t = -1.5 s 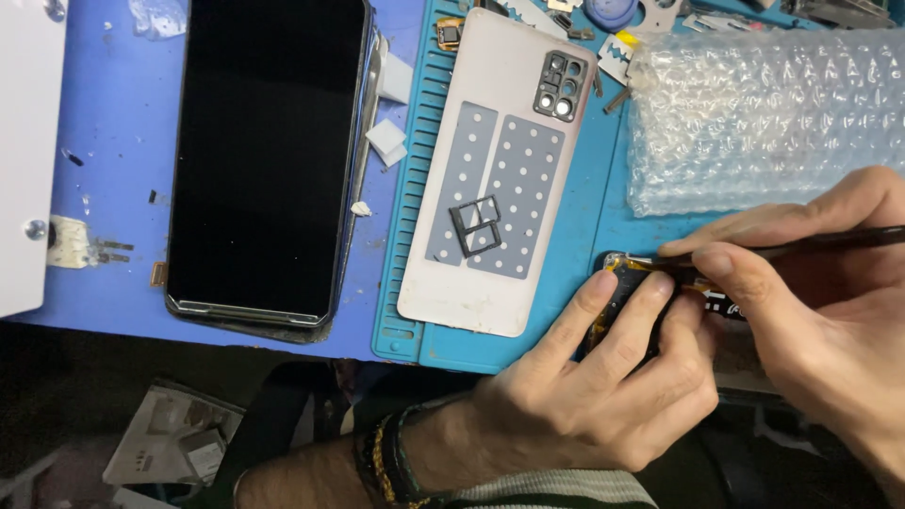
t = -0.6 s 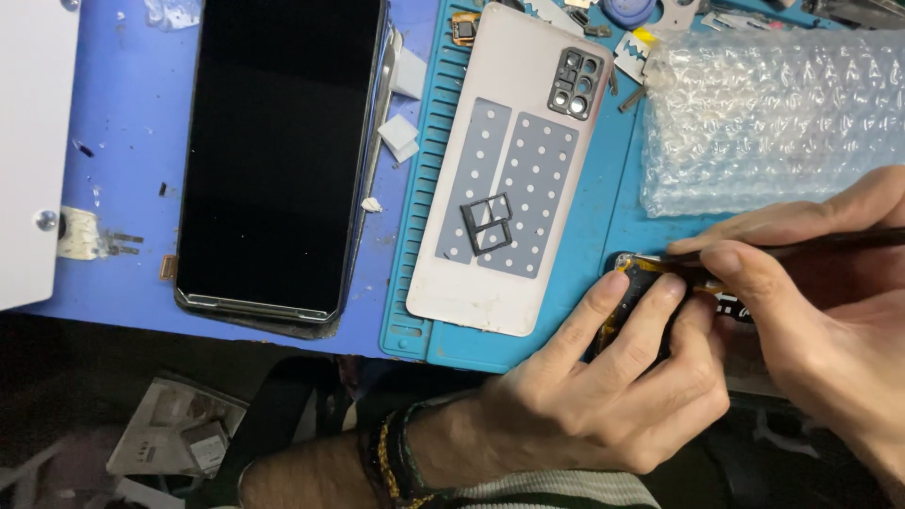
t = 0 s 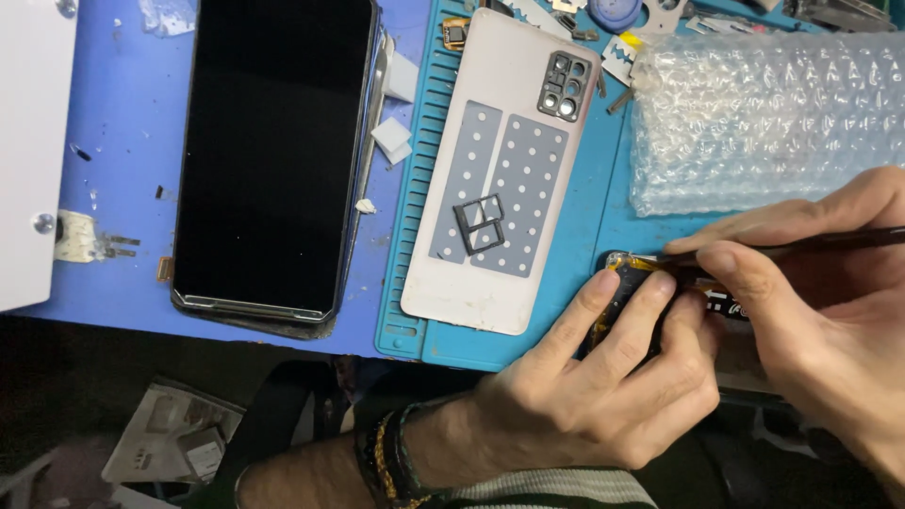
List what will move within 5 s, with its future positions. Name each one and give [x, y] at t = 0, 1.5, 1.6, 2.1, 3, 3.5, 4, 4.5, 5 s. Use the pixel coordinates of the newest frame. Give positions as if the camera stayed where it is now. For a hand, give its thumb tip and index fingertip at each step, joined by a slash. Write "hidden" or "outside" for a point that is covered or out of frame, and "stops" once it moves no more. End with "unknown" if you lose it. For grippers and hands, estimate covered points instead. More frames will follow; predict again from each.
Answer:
black curved-tip tweezers: [785, 249] [786, 251] [780, 247] [786, 250] [784, 248] [780, 247] [815, 251] [794, 252] [790, 254]
right hand: [715, 251]/[780, 216] [712, 251]/[761, 224] [707, 247]/[764, 217] [712, 249]/[766, 224] [710, 252]/[774, 215] [702, 256]/[778, 221] [737, 251]/[730, 240] [714, 250]/[735, 251] [713, 258]/[780, 226]

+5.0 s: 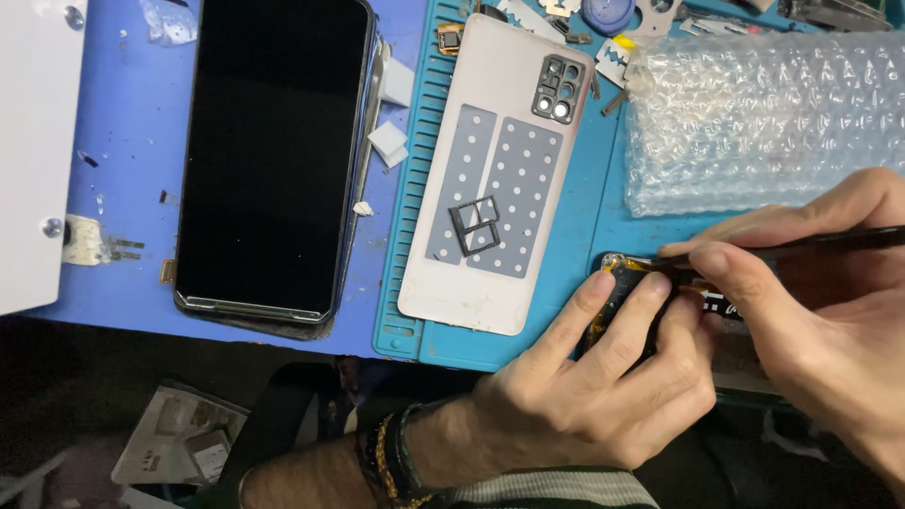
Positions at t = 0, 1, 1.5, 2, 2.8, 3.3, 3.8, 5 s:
black curved-tip tweezers: [781, 250] [766, 245] [764, 242] [782, 250] [764, 246] [775, 248] [773, 246] [764, 346]
left hand: [693, 321]/[700, 319] [694, 330]/[695, 325] [690, 323]/[687, 328] [690, 325]/[693, 323] [690, 327]/[690, 328] [692, 329]/[690, 325] [689, 332]/[692, 327] [689, 341]/[695, 328]
right hand: [706, 254]/[771, 223] [693, 252]/[765, 219] [695, 247]/[755, 214] [703, 249]/[695, 259] [693, 254]/[750, 221] [703, 248]/[740, 224] [700, 251]/[742, 226] [676, 321]/[680, 299]

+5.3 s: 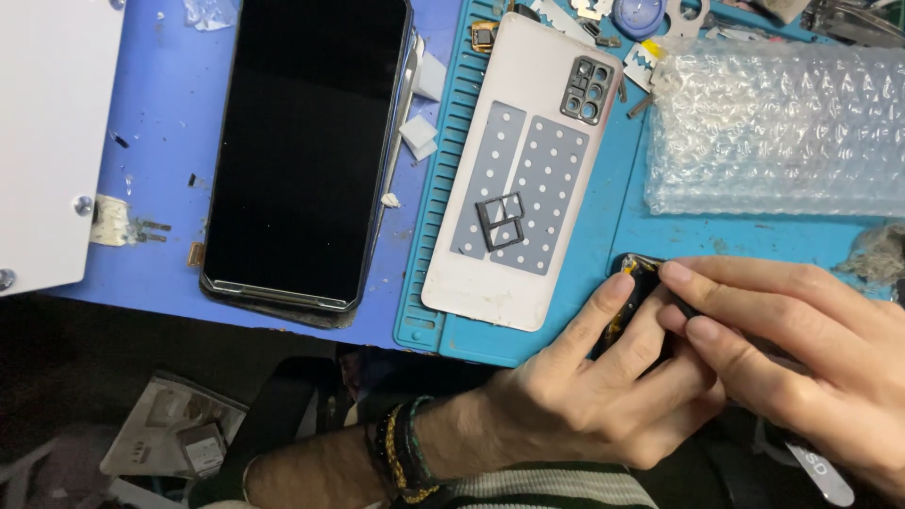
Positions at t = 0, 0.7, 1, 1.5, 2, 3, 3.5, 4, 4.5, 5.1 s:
black curved-tip tweezers: [742, 365] [742, 367] [791, 324] [802, 278] [792, 306] [829, 285] [863, 401] [847, 300] [797, 242] [782, 246]
left hand: [719, 363]/[726, 328] [716, 355]/[727, 323] [711, 342]/[702, 340] [713, 337]/[707, 333] [708, 340]/[702, 339] [715, 333]/[722, 327] [739, 416]/[731, 413] [703, 493]/outside [710, 368]/[721, 346] [697, 353]/[697, 339]
right hand: [698, 372]/[679, 334] [694, 355]/[687, 329] [723, 311]/[716, 299] [733, 280]/[709, 267] [702, 300]/[709, 286] [788, 269]/[774, 254] [810, 416]/[837, 361] [800, 307]/[828, 259] [725, 241]/[792, 191] [711, 246]/[690, 254]

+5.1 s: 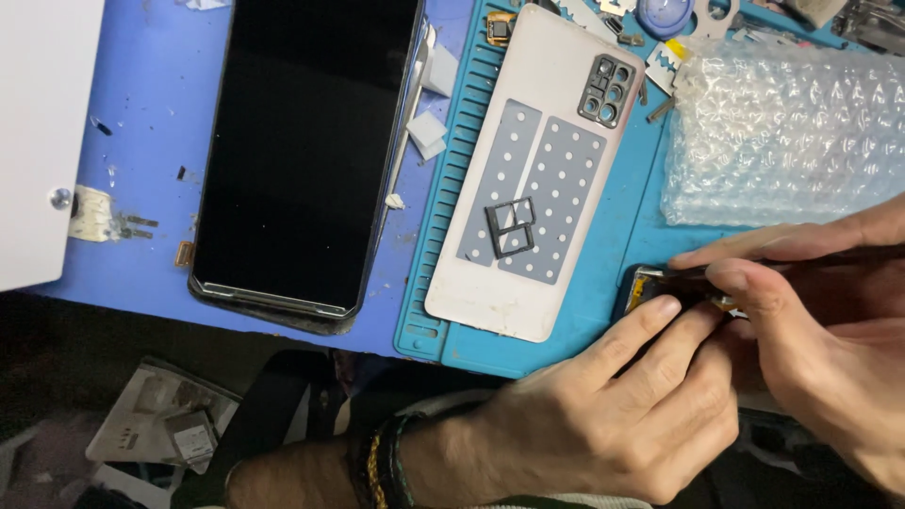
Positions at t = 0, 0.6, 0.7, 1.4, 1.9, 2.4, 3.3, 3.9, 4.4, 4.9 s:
black curved-tip tweezers: [806, 262] [823, 259] [826, 257] [826, 255] [832, 255] [829, 256] [830, 262] [830, 286] [821, 282] [835, 284]
left hand: [717, 371]/[718, 357] [728, 379]/[723, 362] [730, 380]/[725, 363] [729, 384]/[729, 363] [733, 377]/[729, 361] stops
right hand: [730, 258]/[708, 265] [747, 253]/[736, 261] [757, 249]/[775, 232] [746, 256]/[754, 252] [758, 252]/[807, 216] [755, 253]/[728, 261] [760, 259]/[811, 223] [756, 287]/[815, 251] [749, 267]/[760, 268] [765, 268]/[781, 261]

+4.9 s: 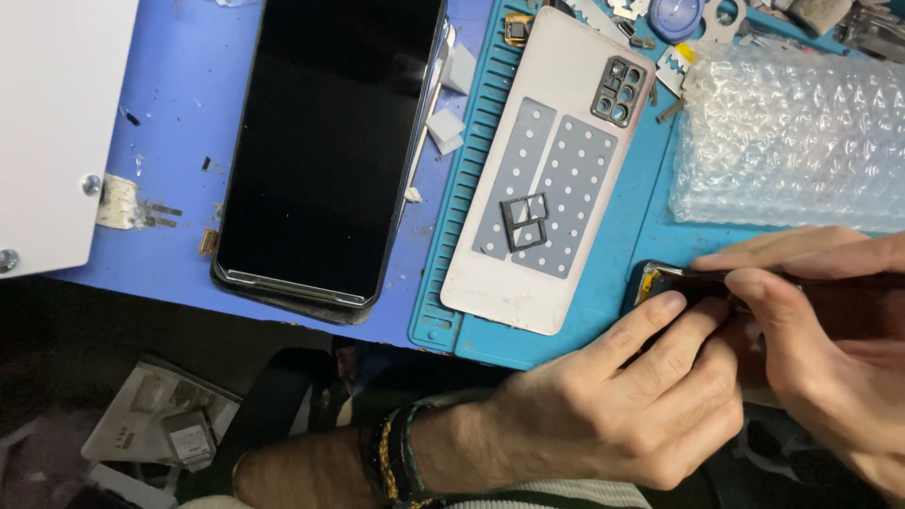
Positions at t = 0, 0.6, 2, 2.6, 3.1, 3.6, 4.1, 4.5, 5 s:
black curved-tip tweezers: [817, 283] [812, 282] [806, 299] [799, 335] [817, 281] [806, 271] [808, 274] [805, 279] [803, 281]
right hand: [752, 268]/[767, 261] [741, 282]/[775, 253] [721, 286]/[776, 269] [724, 292]/[752, 309] [739, 277]/[775, 254] [740, 265]/[713, 266] [735, 265]/[744, 261] [737, 272]/[768, 256] [737, 268]/[749, 273]

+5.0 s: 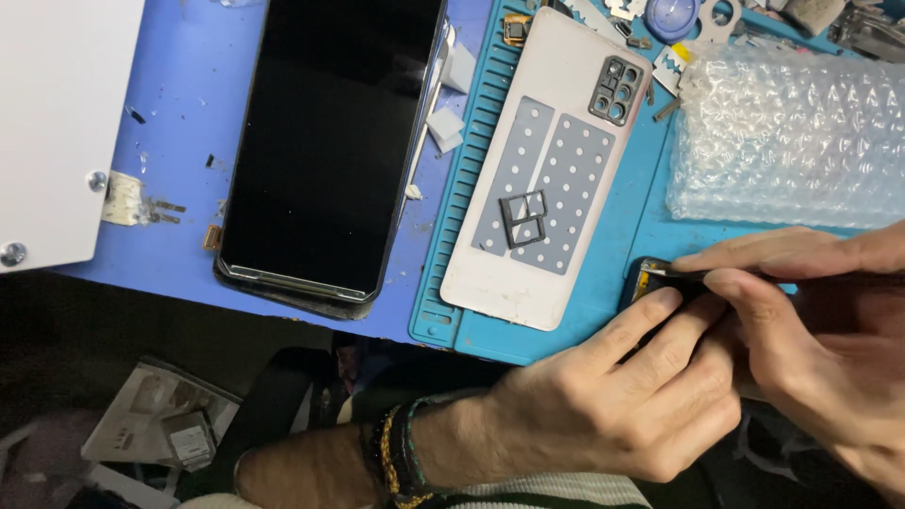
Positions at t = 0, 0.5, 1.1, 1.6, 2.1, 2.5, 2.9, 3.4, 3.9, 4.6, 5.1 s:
black opened smartphone with exposed battery: [744, 348] [744, 348] [744, 348] [746, 313] [767, 347] [845, 437] [652, 392] [740, 424] [729, 441] stops
black curved-tip tweezers: [799, 280] [839, 269] [885, 462] outside outside outside outside outside outside outside outside
left hand: [724, 366]/[712, 360] [727, 365]/[735, 345] [784, 465]/[741, 477] [848, 405]/outside [889, 489]/outside outside [629, 391]/[699, 395] [800, 481]/[844, 467] [779, 442]/[829, 430] [767, 456]/[800, 448] [750, 464]/[795, 457]
right hand: [734, 267]/[745, 272] [773, 264]/[838, 232] [796, 486]/[857, 447] outside outside outside outside outside [903, 332]/outside [865, 348]/outside [869, 342]/[889, 346]

